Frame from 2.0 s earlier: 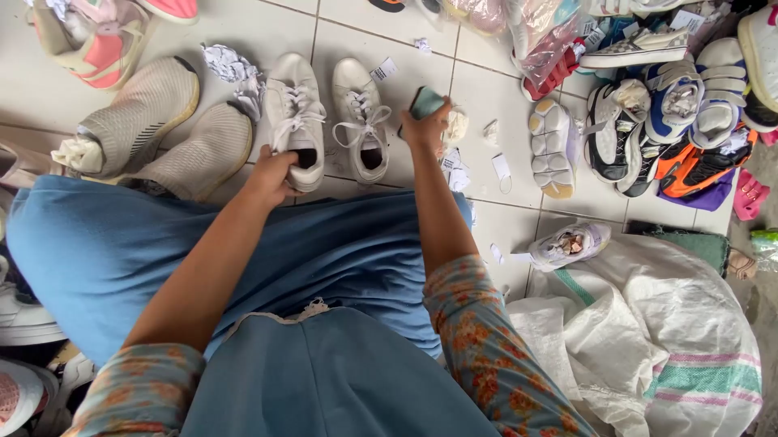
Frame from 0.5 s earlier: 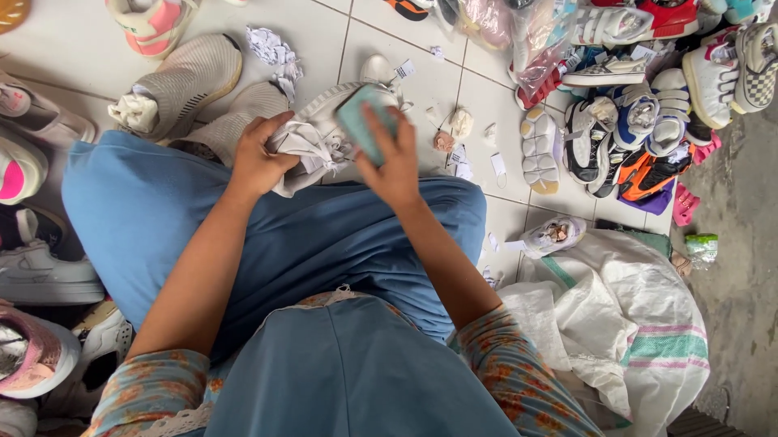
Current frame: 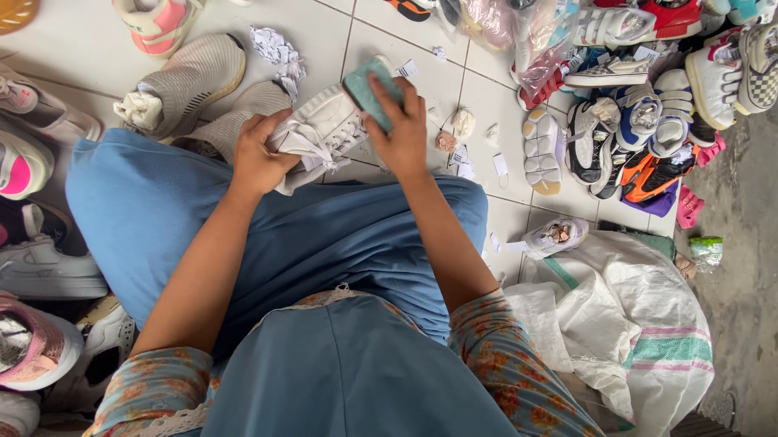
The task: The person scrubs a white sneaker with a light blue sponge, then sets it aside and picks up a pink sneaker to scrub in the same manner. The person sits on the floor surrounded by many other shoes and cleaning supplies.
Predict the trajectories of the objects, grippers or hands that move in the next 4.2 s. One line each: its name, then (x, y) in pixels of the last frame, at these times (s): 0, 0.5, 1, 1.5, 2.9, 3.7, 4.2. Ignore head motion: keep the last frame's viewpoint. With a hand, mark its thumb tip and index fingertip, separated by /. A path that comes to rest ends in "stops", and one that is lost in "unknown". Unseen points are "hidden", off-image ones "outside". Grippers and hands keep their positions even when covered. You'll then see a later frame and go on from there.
light blue sponge: (373, 93) (382, 127) (371, 98) (343, 114) (391, 95) (326, 105) (370, 93)
right hand: (366, 114)/(371, 79) (374, 144)/(383, 114) (367, 120)/(366, 87) (342, 138)/(336, 103) (381, 116)/(389, 82) (331, 130)/(316, 92) (365, 116)/(364, 80)

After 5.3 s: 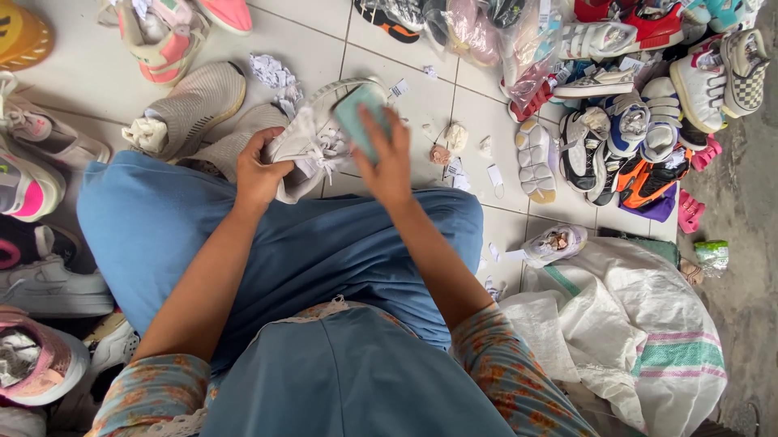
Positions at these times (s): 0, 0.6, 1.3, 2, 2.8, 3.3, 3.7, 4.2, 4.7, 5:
white lace-up sneaker: (319, 136) (342, 161) (352, 195) (367, 226) (353, 295) (347, 280) (356, 260) (358, 245) (361, 276) (359, 296)
light blue sponge: (363, 119) (414, 139) (462, 214) (413, 267) (415, 283) (388, 293) (416, 271) (425, 276) (429, 275) (410, 289)
left hand: (288, 164)/(283, 130) (310, 187)/(305, 155) (315, 229)/(311, 196) (335, 271)/(338, 233) (323, 314)/(317, 271) (323, 298)/(313, 272) (315, 294)/(311, 266) (319, 288)/(311, 265) (324, 301)/(321, 274) (339, 311)/(331, 275)
right hand: (355, 143)/(359, 109) (397, 157)/(417, 125) (448, 225)/(476, 202) (393, 281)/(435, 255) (402, 296)/(412, 279) (373, 307)/(391, 289) (398, 282)/(421, 264) (409, 284)/(439, 268) (414, 286)/(433, 270) (399, 306)/(407, 286)

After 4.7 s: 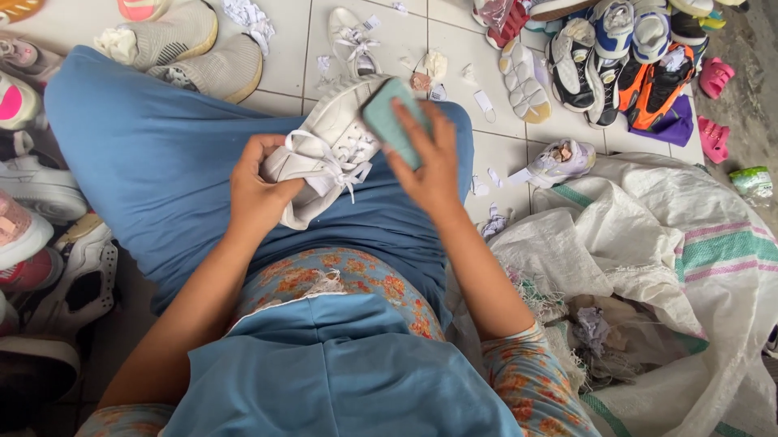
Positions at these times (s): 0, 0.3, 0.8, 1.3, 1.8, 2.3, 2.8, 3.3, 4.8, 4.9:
white lace-up sneaker: (331, 148) (324, 154) (324, 151) (338, 145) (342, 144) (335, 158) (339, 143) (342, 151) (349, 137) (351, 139)
light blue sponge: (396, 120) (372, 125) (372, 112) (390, 138) (428, 122) (350, 130) (408, 133) (418, 118) (386, 148) (415, 124)
left hand: (294, 177)/(286, 145) (306, 176)/(288, 122) (320, 166)/(287, 116) (302, 174)/(287, 140) (302, 177)/(289, 142) (329, 171)/(291, 128) (303, 175)/(292, 145) (310, 181)/(302, 151) (314, 181)/(312, 155) (315, 184)/(310, 152)
right hand: (385, 146)/(395, 104) (368, 159)/(364, 110) (367, 142)/(362, 91) (378, 160)/(392, 121) (413, 142)/(437, 105) (350, 166)/(340, 117) (392, 157)/(416, 117) (404, 137)/(420, 100) (374, 169)/(396, 132) (400, 143)/(423, 107)

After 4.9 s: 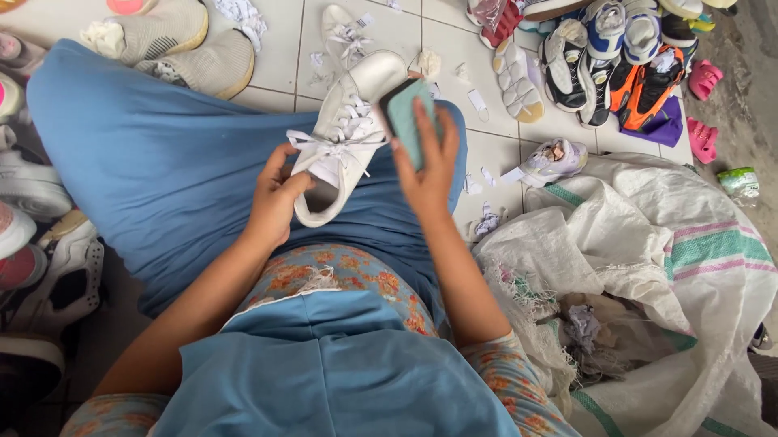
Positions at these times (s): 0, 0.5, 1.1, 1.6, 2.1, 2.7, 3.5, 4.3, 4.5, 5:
white lace-up sneaker: (344, 136) (331, 149) (316, 166) (327, 154) (339, 145) (338, 126) (314, 115) (304, 71) (304, 73) (300, 67)
light blue sponge: (408, 121) (374, 130) (340, 129) (391, 126) (396, 138) (384, 147) (381, 131) (354, 101) (352, 109) (353, 83)
left hand: (308, 181)/(303, 149) (303, 174)/(300, 131) (314, 182)/(284, 123) (308, 178)/(289, 137) (301, 177)/(298, 146) (303, 175)/(298, 155) (292, 165)/(285, 144) (303, 91)/(291, 89) (300, 95)/(286, 87) (299, 85)/(281, 60)
right hand: (393, 140)/(417, 104) (366, 161)/(365, 114) (344, 164)/(327, 113) (380, 148)/(392, 110) (379, 155)/(404, 119) (366, 166)/(398, 130) (372, 144)/(398, 112) (353, 99)/(362, 92) (349, 111)/(358, 101) (355, 82)/(363, 73)

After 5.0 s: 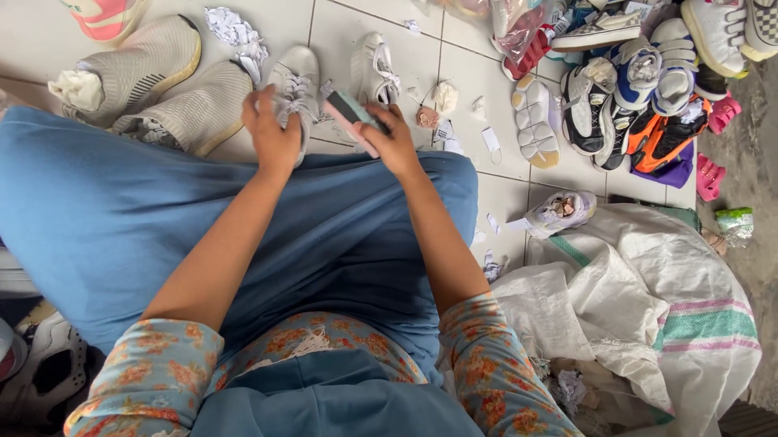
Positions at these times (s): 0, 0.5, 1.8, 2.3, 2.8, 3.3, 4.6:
white lace-up sneaker: (376, 79) (350, 119) (371, 233) (363, 255) (371, 256) (370, 231) (360, 250)
light blue sponge: (353, 121) (297, 228) (468, 241) (404, 278) (449, 246) (464, 250) (443, 250)
left hand: (292, 116)/(273, 88) (319, 179)/(329, 140) (324, 251)/(349, 232) (336, 268)/(347, 235) (343, 279)/(366, 248) (322, 250)/(346, 226) (334, 267)/(343, 232)
right hand: (355, 124)/(365, 107) (305, 263)/(307, 202) (449, 254)/(478, 233) (392, 305)/(400, 271) (432, 265)/(458, 241) (441, 263)/(480, 243) (428, 272)/(443, 241)

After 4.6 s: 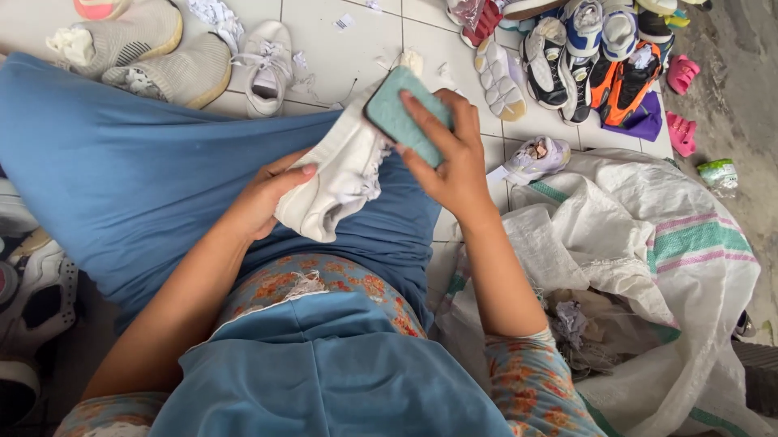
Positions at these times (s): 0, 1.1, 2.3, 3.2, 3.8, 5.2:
white lace-up sneaker: (343, 164) (347, 153) (344, 161) (348, 149) (341, 155) (343, 144)
light blue sponge: (408, 114) (404, 140) (417, 100) (423, 145) (382, 121) (434, 99)
left hand: (318, 168)/(325, 147) (303, 159)/(330, 160) (308, 166)/(341, 160) (296, 160)/(328, 165) (295, 161)/(324, 167) (295, 167)/(320, 171)
right hand: (400, 145)/(405, 99) (388, 164)/(412, 125) (404, 131)/(420, 84) (409, 163)/(432, 130) (376, 152)/(382, 106) (416, 119)/(445, 81)

